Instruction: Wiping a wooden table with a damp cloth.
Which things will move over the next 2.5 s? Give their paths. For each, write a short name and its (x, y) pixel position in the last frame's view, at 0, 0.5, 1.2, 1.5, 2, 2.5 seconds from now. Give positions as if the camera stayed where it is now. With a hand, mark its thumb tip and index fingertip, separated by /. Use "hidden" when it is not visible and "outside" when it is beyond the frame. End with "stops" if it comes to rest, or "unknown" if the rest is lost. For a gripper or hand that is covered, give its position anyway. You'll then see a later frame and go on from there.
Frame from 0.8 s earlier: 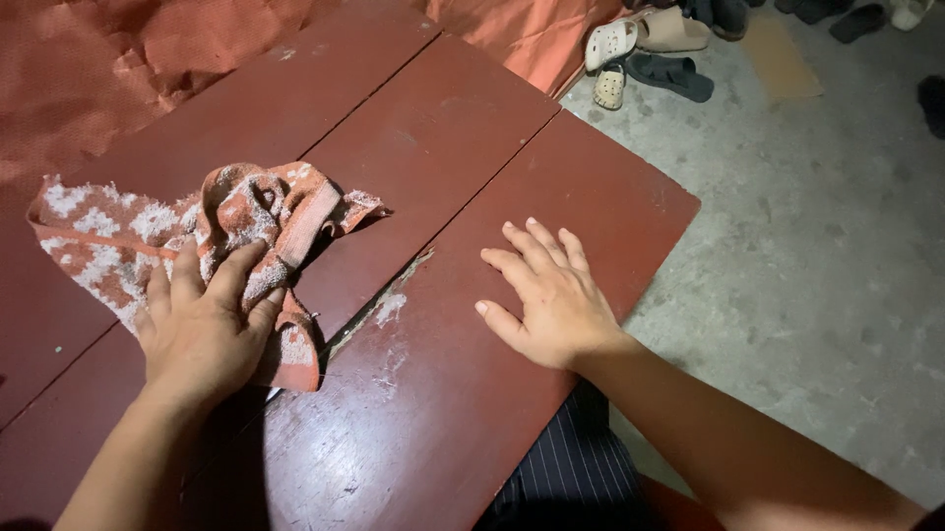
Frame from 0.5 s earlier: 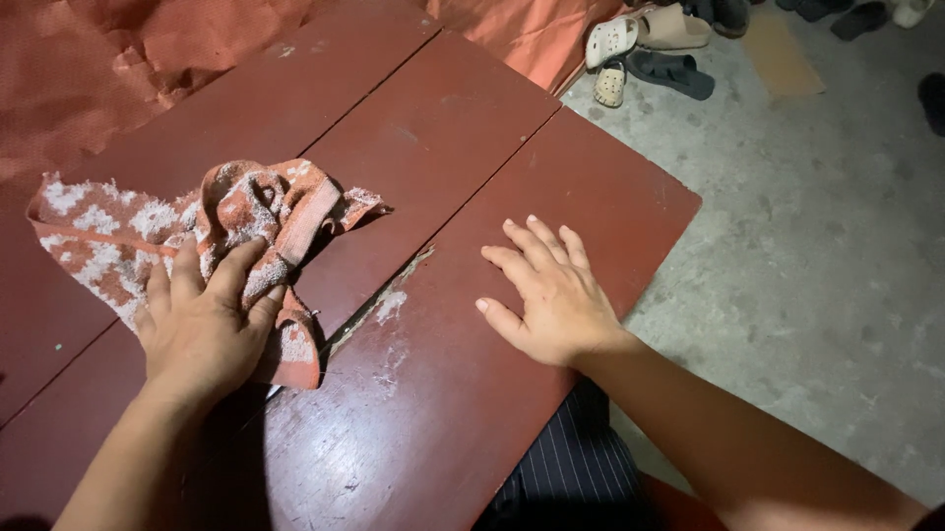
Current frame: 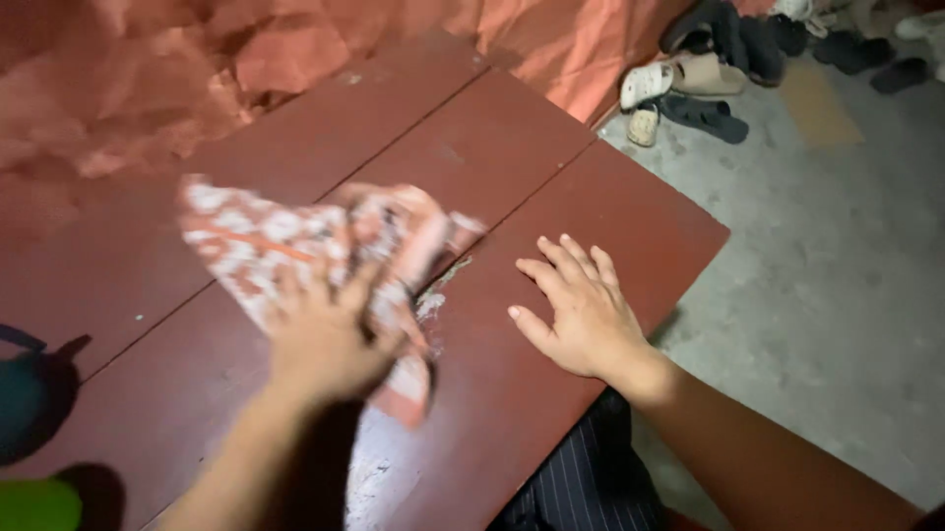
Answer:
orange and white patterned cloth: (347, 265) (308, 297) (244, 367) (370, 374) (352, 334) (461, 289)
left hand: (408, 337)/(377, 256) (352, 351)/(326, 294) (311, 419)/(275, 360) (300, 392)/(352, 372) (133, 373)/(248, 293) (307, 403)/(270, 351)
right hand: (516, 313)/(526, 264) (521, 313)/(530, 263) (522, 312)/(529, 262) (496, 285)/(509, 255) (418, 286)/(384, 267) (456, 242)/(484, 155)

